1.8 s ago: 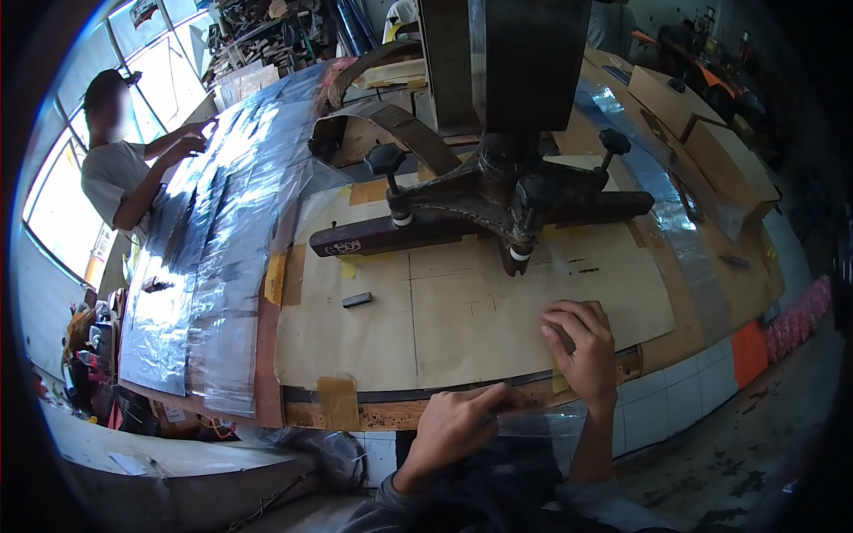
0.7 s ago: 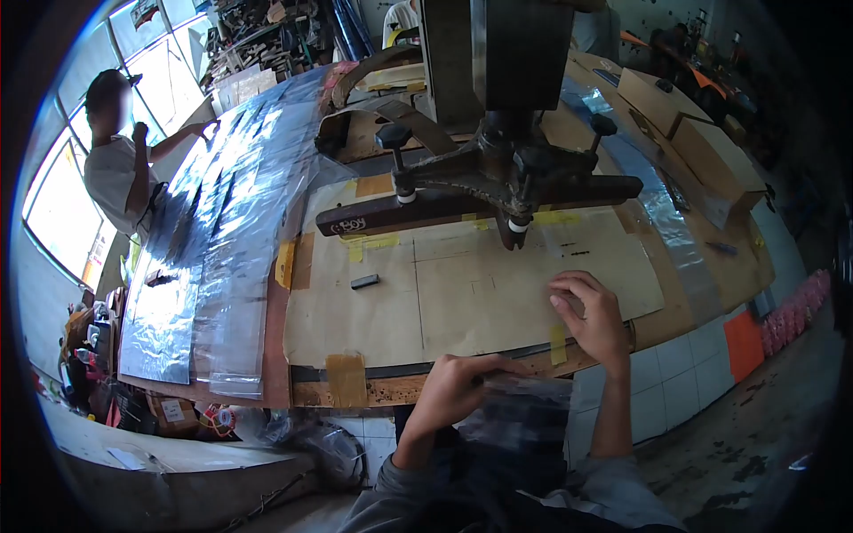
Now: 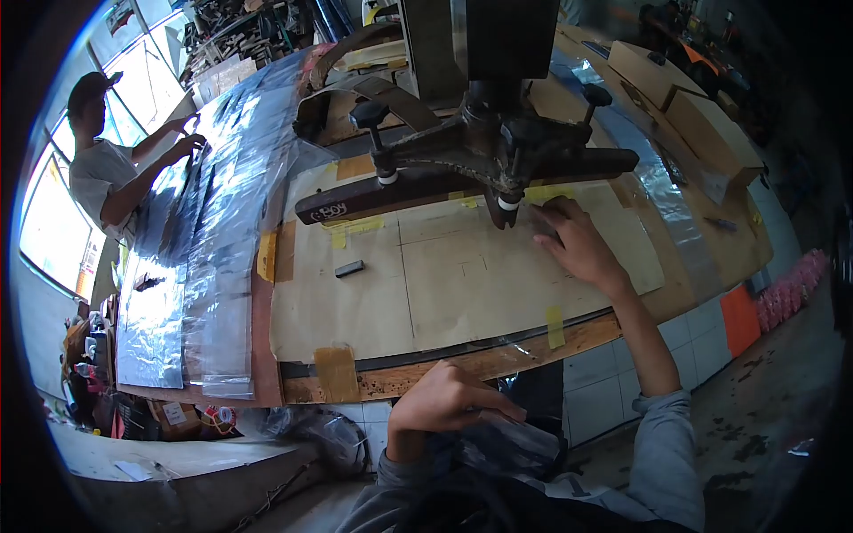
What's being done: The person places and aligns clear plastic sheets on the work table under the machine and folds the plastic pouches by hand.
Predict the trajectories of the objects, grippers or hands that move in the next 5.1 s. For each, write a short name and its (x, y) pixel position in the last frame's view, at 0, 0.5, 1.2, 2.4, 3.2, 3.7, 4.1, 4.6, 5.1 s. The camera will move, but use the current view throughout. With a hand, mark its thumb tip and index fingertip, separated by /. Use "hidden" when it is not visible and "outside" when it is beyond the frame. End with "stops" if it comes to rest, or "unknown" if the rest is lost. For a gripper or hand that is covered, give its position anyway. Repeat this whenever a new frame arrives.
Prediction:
stack of clear plastic pouches: (513, 437) (515, 436) (515, 428) (537, 357) (538, 352) (538, 358) (542, 363) (543, 362) (541, 376)
left hand: (499, 423)/(520, 414) (500, 420)/(520, 412) (504, 402)/(522, 393) (492, 331)/(519, 301) (490, 338)/(520, 305) (510, 331)/(523, 315) (514, 340)/(529, 326) (522, 347)/(532, 332) (524, 357)/(531, 346)
right hand: (537, 241)/(534, 209) (535, 240)/(529, 225) (534, 289)/(531, 256) (514, 222)/(510, 206) (526, 229)/(521, 217) (529, 241)/(524, 228) (530, 248)/(535, 242) (530, 250)/(541, 249) (540, 232)/(547, 203)

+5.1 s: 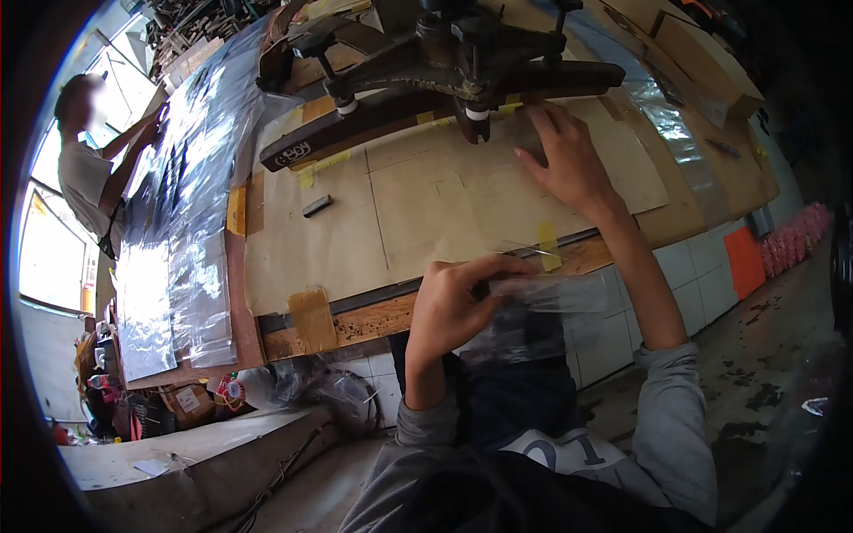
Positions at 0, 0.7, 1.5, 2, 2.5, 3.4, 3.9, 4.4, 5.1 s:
stack of clear plastic pouches: (536, 304) (536, 296) (531, 277) (536, 274) stops
left hand: (514, 282)/(521, 269) (512, 280)/(518, 264) (502, 249)/(512, 232) (499, 252)/(512, 233) (484, 271)/(505, 241) (500, 262)/(511, 239) (501, 262)/(513, 237) (500, 263)/(512, 238) (489, 270)/(511, 238)
right hand: (521, 144)/(525, 111) (529, 163)/(515, 153) (500, 140)/(494, 120) (497, 140)/(490, 126) (503, 145)/(500, 133) (506, 167)/(502, 145) stops

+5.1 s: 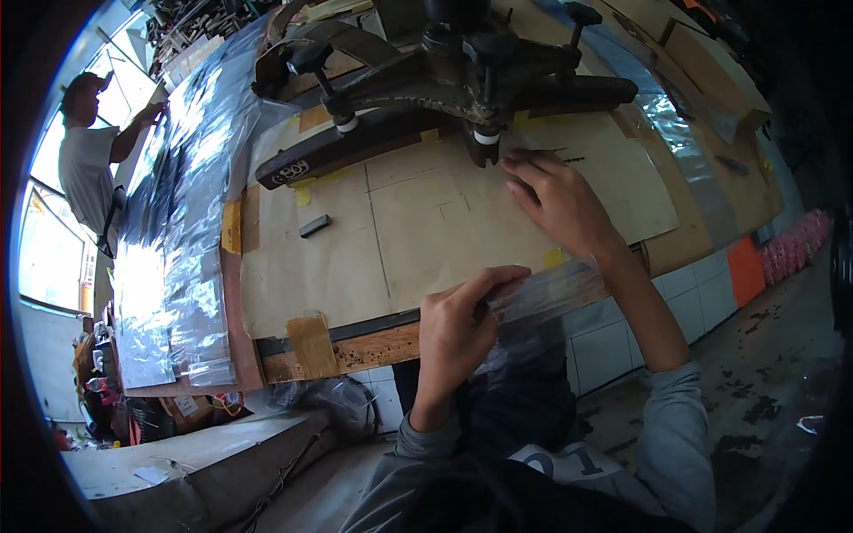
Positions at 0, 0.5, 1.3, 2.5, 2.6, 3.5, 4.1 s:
right hand: (512, 187)/(509, 166) (511, 183)/(510, 164) (509, 176)/(507, 155) (507, 175)/(504, 154) stops

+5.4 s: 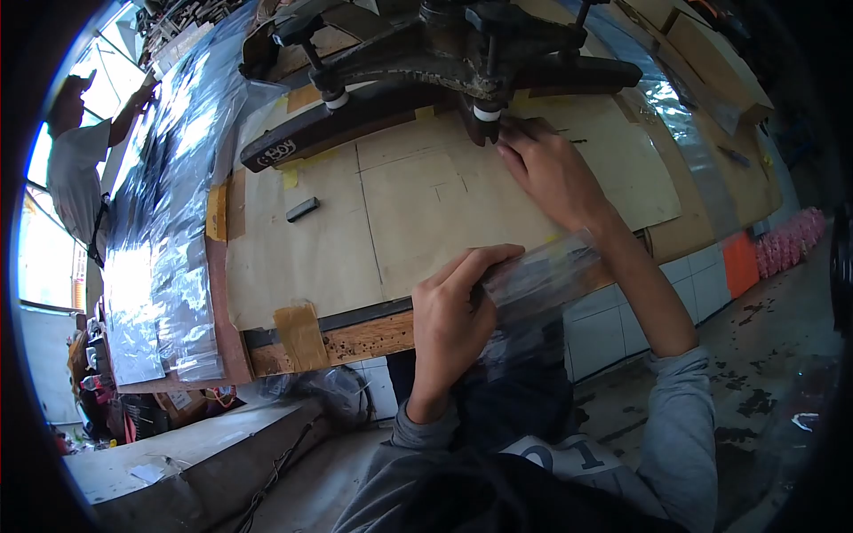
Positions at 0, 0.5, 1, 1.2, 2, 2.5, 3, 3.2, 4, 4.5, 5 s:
right hand: (505, 150)/(505, 137) (502, 151)/(501, 134) (502, 151)/(500, 132) (502, 150)/(500, 131) (503, 148)/(500, 134) (501, 149)/(497, 131) (509, 152)/(511, 140) (533, 168)/(532, 155) (571, 211)/(568, 193) stops

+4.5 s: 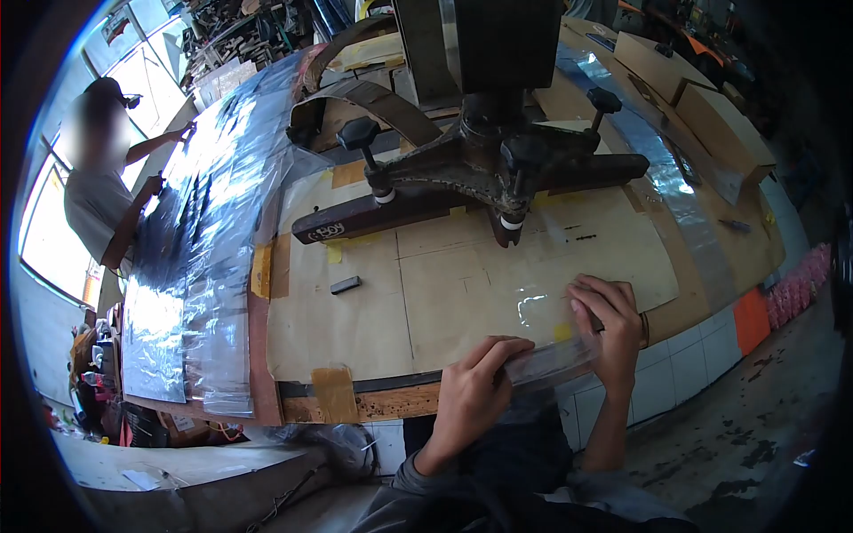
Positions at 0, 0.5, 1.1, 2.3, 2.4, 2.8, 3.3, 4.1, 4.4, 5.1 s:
stack of clear plastic pouches: (549, 368) (549, 368) (549, 367) (538, 373) (531, 375) (554, 432) (551, 462) (551, 460) (529, 460) (512, 460)
left hand: (498, 371)/(526, 343) (507, 366)/(526, 343) (511, 364)/(527, 343) (500, 364)/(516, 344) (498, 363)/(512, 345) (531, 423)/(542, 410) (532, 450)/(546, 441) (530, 447)/(541, 433) (482, 454)/(513, 444) (467, 451)/(499, 441)
right hand: (576, 302)/(576, 287) (577, 301)/(576, 287) (577, 303)/(577, 288) (581, 296)/(582, 283) (582, 296)/(581, 283) (582, 297)/(585, 279) (564, 315)/(570, 294) (572, 312)/(564, 283) (560, 295)/(564, 261) (562, 291)/(558, 277)

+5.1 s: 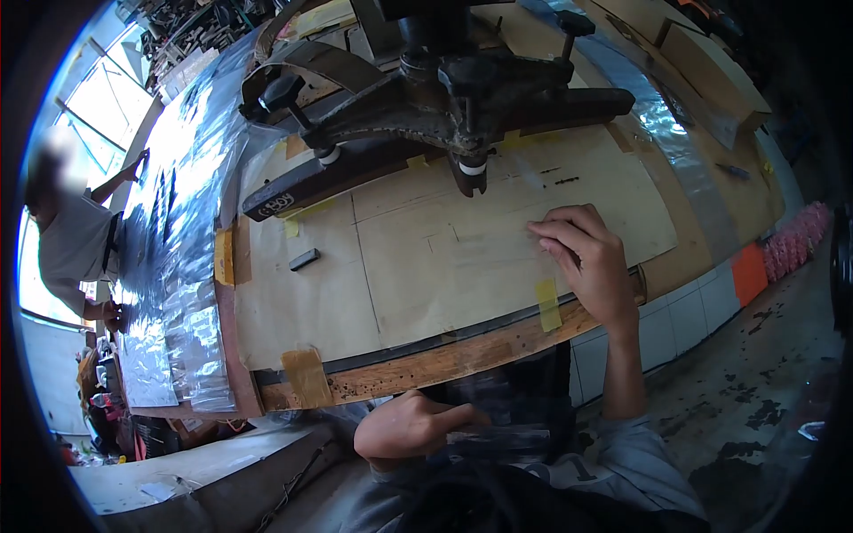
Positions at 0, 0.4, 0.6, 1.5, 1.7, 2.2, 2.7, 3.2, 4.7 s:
stack of clear plastic pouches: (500, 437) (500, 436) (502, 432) (533, 340) (526, 338) (521, 327) stops
left hand: (452, 429)/(484, 418) (470, 433)/(485, 417) (472, 430)/(484, 413) (482, 328)/(500, 301) (470, 328)/(493, 297) (470, 322)/(483, 298) (470, 322)/(483, 294) (468, 323)/(484, 294) (458, 332)/(481, 296)
right hand: (543, 243)/(536, 227) (544, 243)/(538, 227) (549, 264)/(549, 238) (506, 212)/(508, 173) (497, 207)/(502, 179) (502, 223)/(506, 197) (502, 217)/(506, 190) (503, 214)/(503, 186) (501, 213)/(502, 184)

